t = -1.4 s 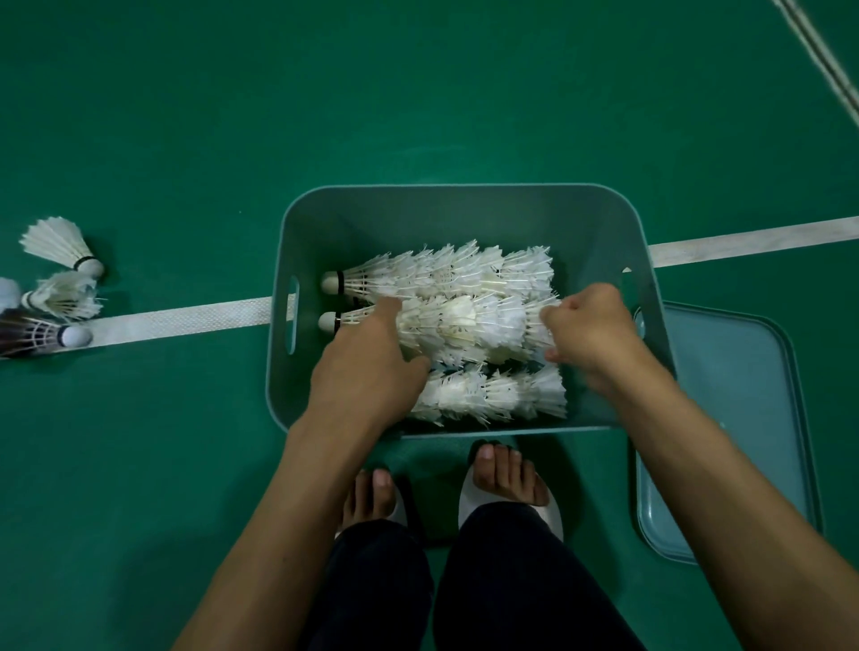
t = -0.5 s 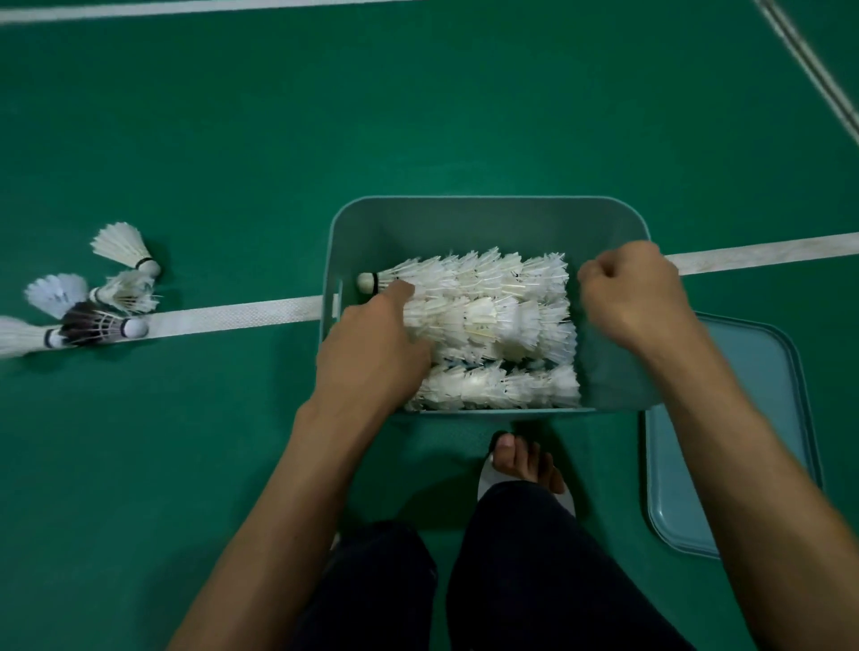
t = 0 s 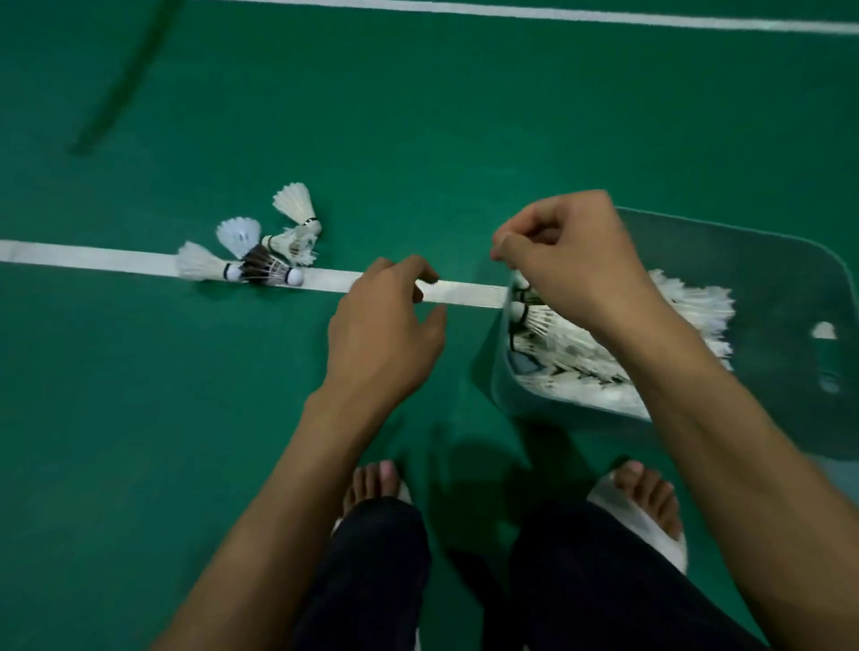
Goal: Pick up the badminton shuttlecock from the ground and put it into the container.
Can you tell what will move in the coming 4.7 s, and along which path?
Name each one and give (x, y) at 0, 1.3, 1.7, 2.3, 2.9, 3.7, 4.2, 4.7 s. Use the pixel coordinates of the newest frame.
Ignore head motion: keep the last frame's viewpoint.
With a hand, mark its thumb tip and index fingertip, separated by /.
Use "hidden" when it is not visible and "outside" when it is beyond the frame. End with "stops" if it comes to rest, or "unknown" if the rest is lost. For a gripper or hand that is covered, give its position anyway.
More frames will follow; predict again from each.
black feather shuttlecock: (267, 268) (194, 226) (284, 219) (598, 249) (580, 245) (589, 270) (616, 316) (551, 384)
frayed white shuttlecock: (291, 244) (314, 238) (345, 195) (691, 249) (560, 365) (576, 357) hidden hidden
left hand: (436, 304)/(432, 278) (212, 214)/(220, 246) (307, 227)/(278, 222) (600, 279)/(584, 270) (592, 261)/(567, 241) (602, 290)/(580, 271) (615, 340)/(593, 308) (557, 293)/(576, 277)
right hand: (502, 239)/(493, 256) (302, 211)/(311, 198) (346, 156)/(352, 148) (722, 252)/(740, 259) (568, 367)/(589, 344) (583, 358)/(603, 355) (617, 329)/(642, 350) (543, 355)/(550, 372)

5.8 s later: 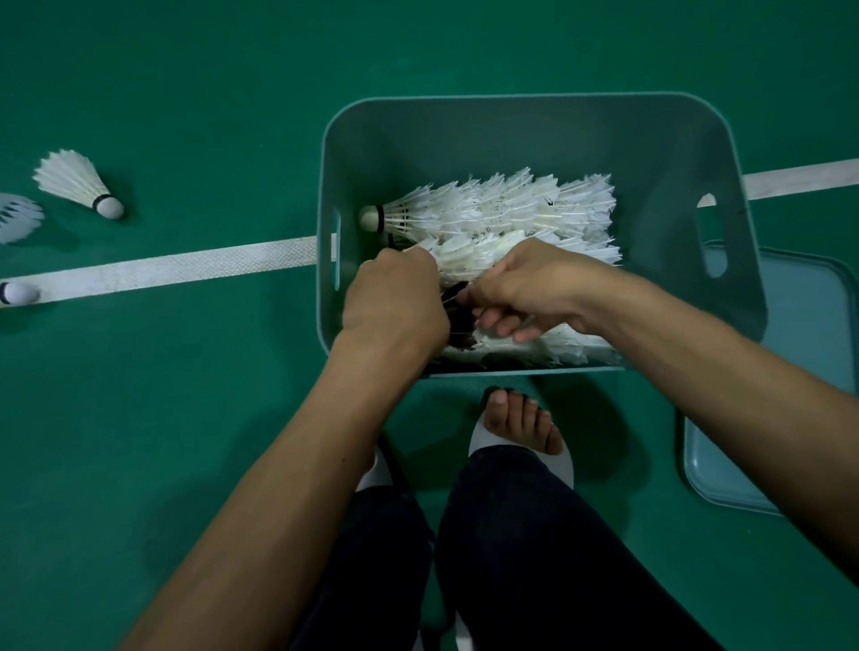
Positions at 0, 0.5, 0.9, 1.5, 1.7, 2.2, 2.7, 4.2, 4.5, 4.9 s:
cream-white feather shuttlecock: (78, 184) (78, 184) (78, 184) (78, 184) (78, 184) (78, 184) (113, 206) (579, 334) (539, 327) (516, 304)
white feather shuttlecock: (8, 293) (8, 293) (8, 293) (8, 293) (8, 293) outside (26, 193) (482, 170) (486, 189) (470, 193)
bluish-white shuttlecock: (16, 217) (16, 217) (16, 217) (16, 217) (16, 217) (16, 217) outside (449, 221) (457, 237) (451, 249)
left hand: (413, 302)/(423, 286) (408, 301)/(411, 289) (399, 301)/(404, 284) (204, 227)/(210, 232) (146, 263)/(148, 264) outside outside (483, 129)/(458, 200) (476, 162)/(466, 213) (455, 167)/(447, 213)
right hand: (452, 300)/(471, 316) (463, 292)/(480, 310) (475, 270)/(499, 295) (248, 147)/(273, 185) (109, 160)/(134, 190) (65, 195)/(28, 144) (107, 186)/(115, 180) (583, 299)/(591, 308) (535, 298)/(543, 296) (508, 289)/(504, 293)

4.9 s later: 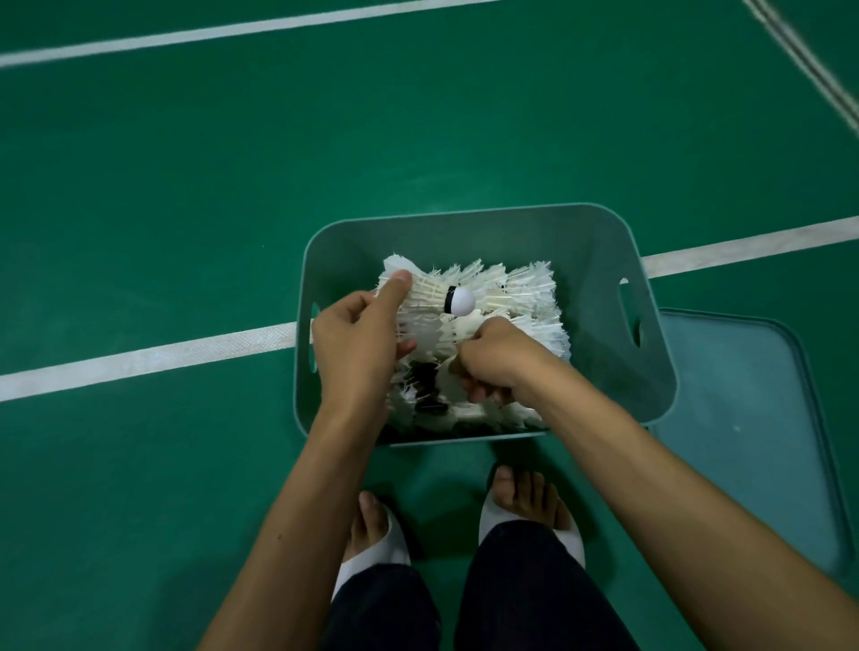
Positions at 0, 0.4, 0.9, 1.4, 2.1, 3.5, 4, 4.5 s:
white feather shuttlecock: (423, 289) (411, 299) (453, 342) (467, 356) (497, 401) (469, 396) hidden hidden
bluish-white shuttlecock: (417, 330) (407, 341) (426, 372) (424, 357) (410, 283) (550, 342) (486, 385) (487, 389)
left hand: (404, 273)/(402, 307) (390, 286)/(389, 318) (439, 299)/(415, 346) (419, 312)/(432, 339) (379, 277)/(383, 301) (436, 362)/(424, 341) (430, 367)/(444, 371) (465, 342)/(476, 340)
right hand: (465, 364)/(461, 368) (469, 375)/(463, 378) (496, 311)/(483, 321) (471, 349)/(479, 334) (505, 370)/(517, 381) (557, 334)/(577, 352) (498, 386)/(499, 390) (565, 318)/(581, 355)

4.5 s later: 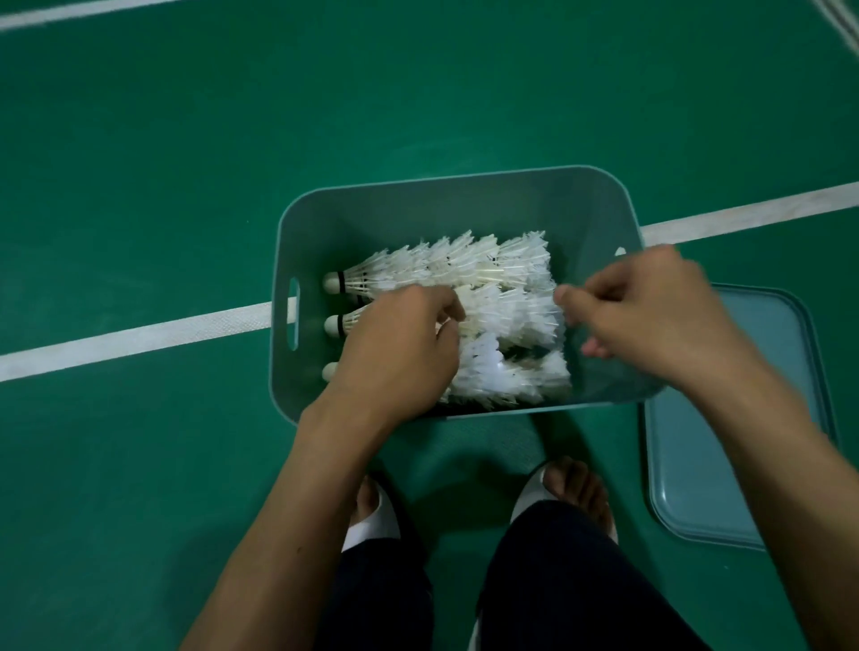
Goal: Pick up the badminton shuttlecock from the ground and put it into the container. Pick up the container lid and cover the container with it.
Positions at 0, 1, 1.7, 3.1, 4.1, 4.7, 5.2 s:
teal container lid: (738, 416) (738, 416) (734, 416) (483, 320) (466, 284) stops
left hand: (450, 317)/(463, 315) (619, 334)/(603, 287) (639, 535)/(661, 499) (283, 347)/(274, 332) (303, 283)/(271, 327) (297, 284)/(287, 231) (372, 270)/(339, 199)
right hand: (555, 289)/(572, 328) (717, 289)/(703, 272) (810, 487)/(838, 494) (669, 294)/(679, 264) (626, 208)/(619, 209) (600, 227)/(623, 164) (547, 236)/(588, 151)

